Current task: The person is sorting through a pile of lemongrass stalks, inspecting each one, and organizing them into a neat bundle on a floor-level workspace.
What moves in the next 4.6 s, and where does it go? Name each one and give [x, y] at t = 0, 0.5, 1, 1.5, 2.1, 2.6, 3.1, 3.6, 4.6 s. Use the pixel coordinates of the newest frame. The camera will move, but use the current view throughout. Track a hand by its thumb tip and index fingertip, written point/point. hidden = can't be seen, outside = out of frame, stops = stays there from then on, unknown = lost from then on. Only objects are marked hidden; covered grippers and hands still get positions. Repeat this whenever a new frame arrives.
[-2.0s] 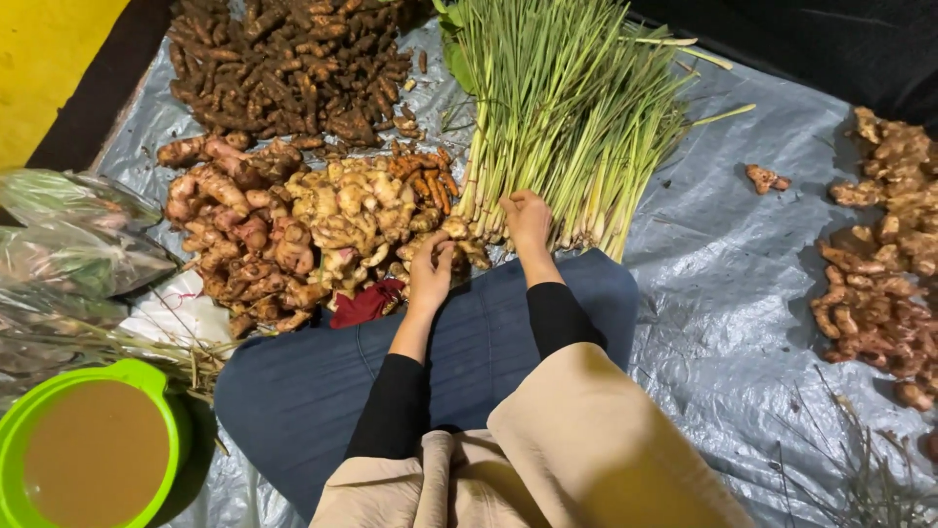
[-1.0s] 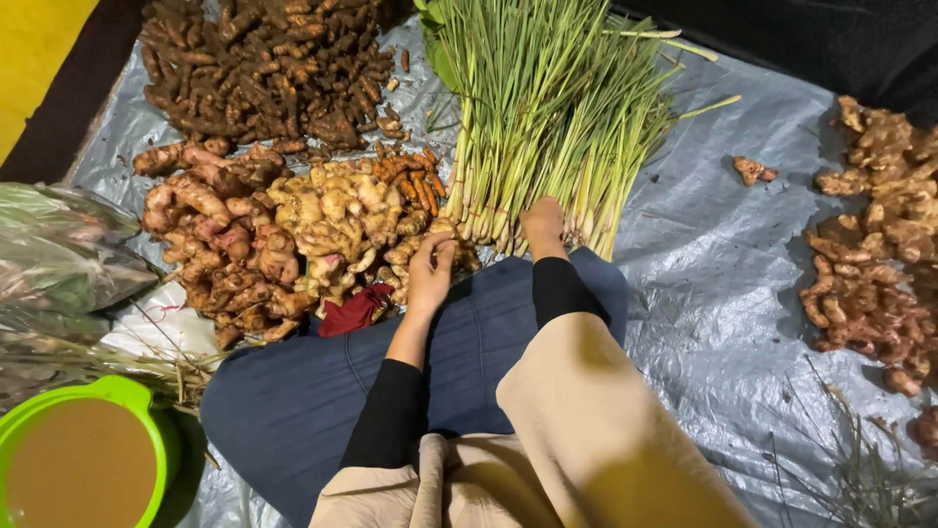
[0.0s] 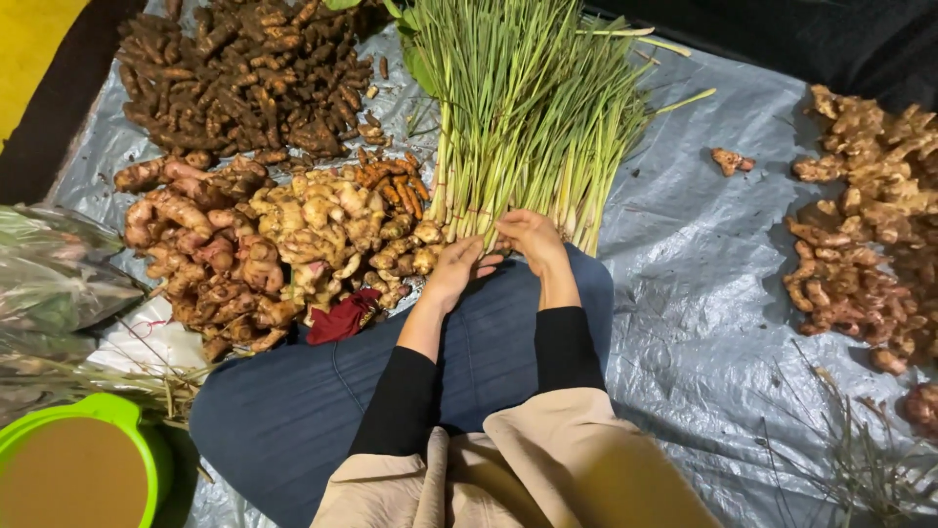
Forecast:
small bunch of lemongrass stalks: hidden [500, 148] [476, 152] [458, 136] [444, 131] [435, 129] [441, 129] [422, 138] [360, 404]
left hand: [478, 239]/[485, 235] [464, 244]/[465, 234] [444, 249]/[445, 235] [440, 237]/[452, 227] [436, 242]/[442, 232] [428, 241]/[437, 233] [427, 243]/[432, 228] [414, 260]/[426, 246] [374, 293]/[383, 273]
right hand: [495, 224]/[502, 220] [474, 237]/[476, 232] [514, 227]/[520, 231] [513, 228]/[516, 239] [476, 220]/[484, 229] [466, 219]/[479, 192] [431, 247]/[437, 222] [407, 258]/[408, 248] [378, 248]/[365, 227]

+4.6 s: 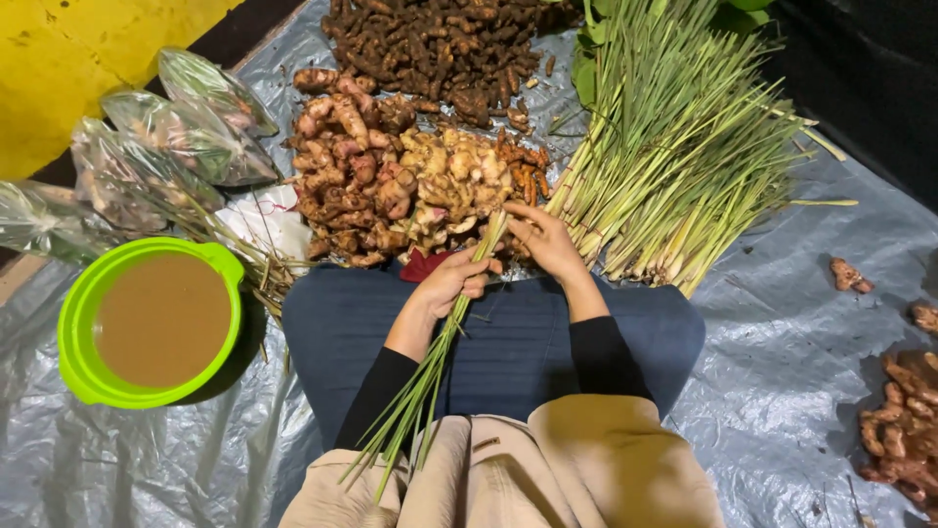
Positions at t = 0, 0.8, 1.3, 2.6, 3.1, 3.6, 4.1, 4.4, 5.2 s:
small bunch of lemongrass stalks: [437, 352] [451, 348] [356, 223] [272, 194] [137, 252] [91, 267] [76, 260] [135, 254] [274, 222]
red rubber band: [274, 207] [274, 207] [274, 207] [274, 207] [274, 207] [274, 207] [286, 193] [331, 205] hidden
left hand: [488, 260]/[500, 245] [478, 233]/[502, 231] [457, 228]/[458, 225] [406, 230]/[396, 222] [293, 222]/[287, 224] [251, 239]/[245, 247] [250, 237]/[244, 244] [287, 224]/[280, 228] [410, 229]/[402, 224]
right hand: [511, 222]/[506, 199] [501, 196]/[495, 187] [494, 215]/[493, 213] [427, 232]/[429, 231] [342, 245]/[335, 237] [270, 233]/[271, 214] [289, 219]/[281, 210] [343, 210]/[346, 196] [474, 231]/[477, 215]

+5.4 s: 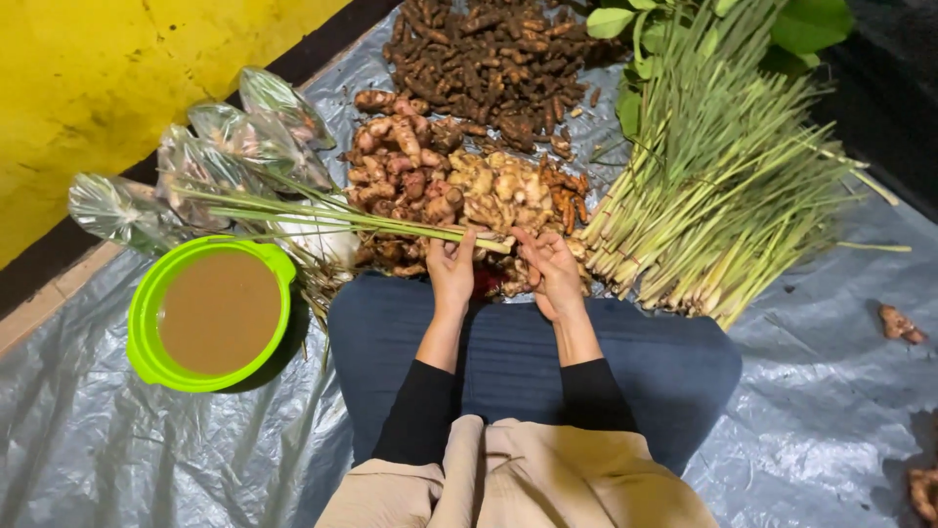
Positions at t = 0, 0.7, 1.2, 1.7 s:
small bunch of lemongrass stalks: [352, 220] [388, 237] [406, 265] [414, 285]
left hand: [471, 229]/[456, 223] [517, 248]/[509, 243] [512, 255]/[511, 253] [503, 242]/[505, 237]
right hand: [529, 248]/[539, 245] [523, 262]/[530, 242] [527, 261]/[539, 244] [525, 290]/[515, 293]

